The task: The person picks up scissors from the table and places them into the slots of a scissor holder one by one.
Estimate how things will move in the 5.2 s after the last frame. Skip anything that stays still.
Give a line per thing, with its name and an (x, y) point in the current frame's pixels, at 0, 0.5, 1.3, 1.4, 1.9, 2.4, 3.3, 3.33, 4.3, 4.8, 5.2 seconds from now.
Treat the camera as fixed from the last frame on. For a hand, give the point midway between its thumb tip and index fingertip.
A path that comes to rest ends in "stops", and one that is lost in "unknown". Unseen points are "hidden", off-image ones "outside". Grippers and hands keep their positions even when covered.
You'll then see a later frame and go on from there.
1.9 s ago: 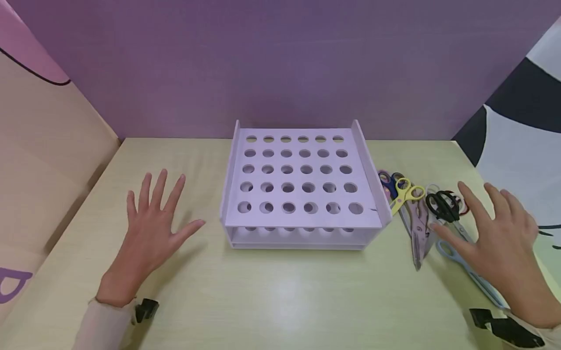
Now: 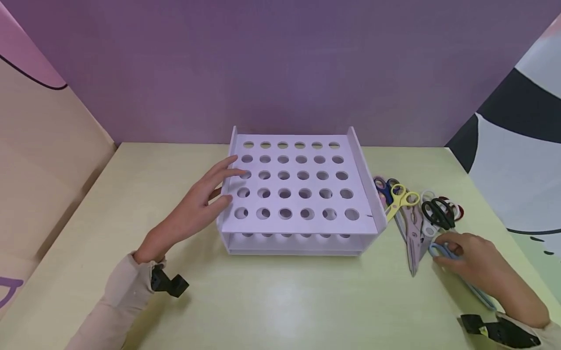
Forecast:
light blue scissors: (455, 261) (453, 255) (449, 256) (447, 255) (442, 238) (437, 227) (432, 191) (432, 190) (410, 139) (382, 122) (360, 117)
right hand: (439, 249) (438, 240) (441, 231) (442, 229) (450, 221) (452, 219) (452, 187) (452, 186) (429, 138) (399, 120) (375, 116)

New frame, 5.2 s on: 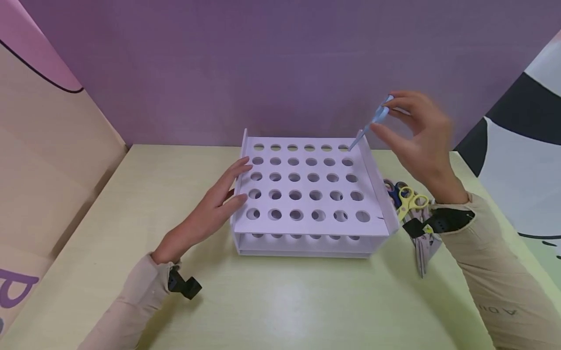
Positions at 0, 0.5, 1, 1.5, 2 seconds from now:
light blue scissors: (373, 122) (357, 122) (355, 124) (346, 141) (345, 145)
right hand: (386, 120) (369, 119) (364, 120) (356, 139) (353, 144)

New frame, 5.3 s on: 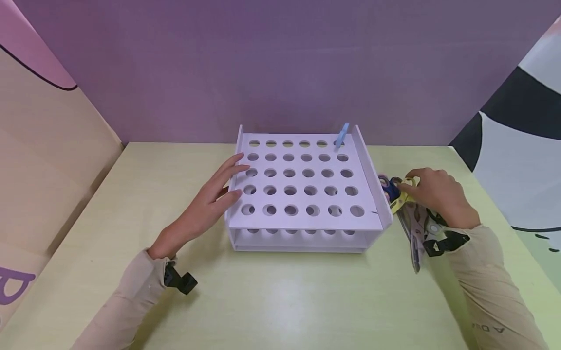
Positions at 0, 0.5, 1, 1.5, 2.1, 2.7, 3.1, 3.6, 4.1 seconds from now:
yellow scissors: (402, 195) (405, 182) (406, 173) (407, 167) (411, 154) (416, 149) (412, 149) (406, 142) (390, 134)
right hand: (407, 183) (415, 168) (418, 160) (417, 158) (422, 147) (426, 136) (424, 134) (412, 136) (395, 129)

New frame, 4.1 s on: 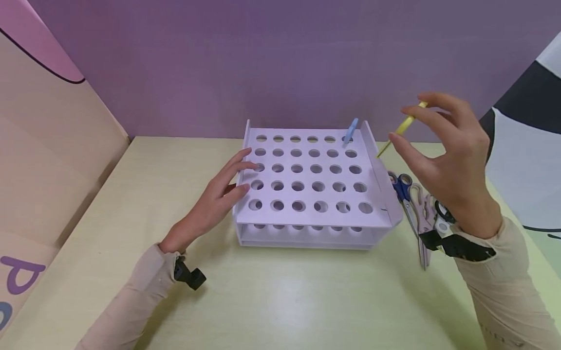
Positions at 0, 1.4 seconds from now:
yellow scissors: (400, 131) (332, 108)
right hand: (405, 125) (340, 104)

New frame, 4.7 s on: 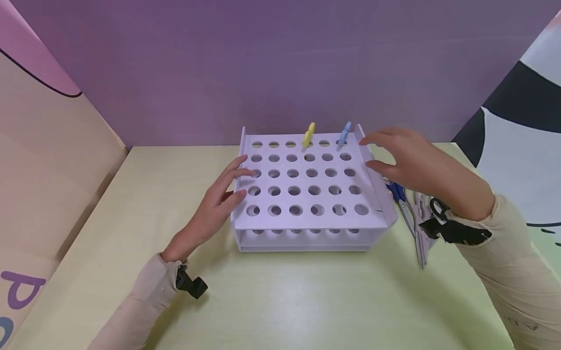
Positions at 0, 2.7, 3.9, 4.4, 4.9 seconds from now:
black-handled scissors: (443, 211) hidden (456, 197) (456, 177) (468, 149)

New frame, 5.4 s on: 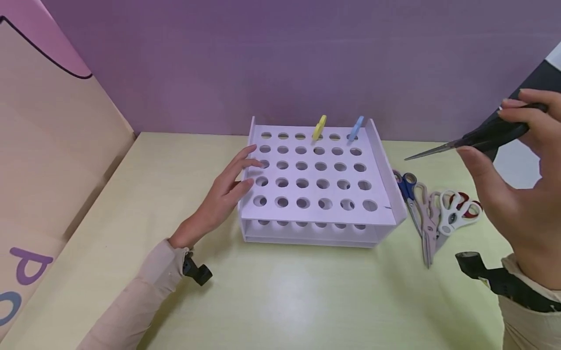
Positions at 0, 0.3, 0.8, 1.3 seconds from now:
black-handled scissors: (469, 141) (437, 130) (385, 112) (364, 96)
right hand: (487, 126) (453, 117) (393, 102) (371, 88)

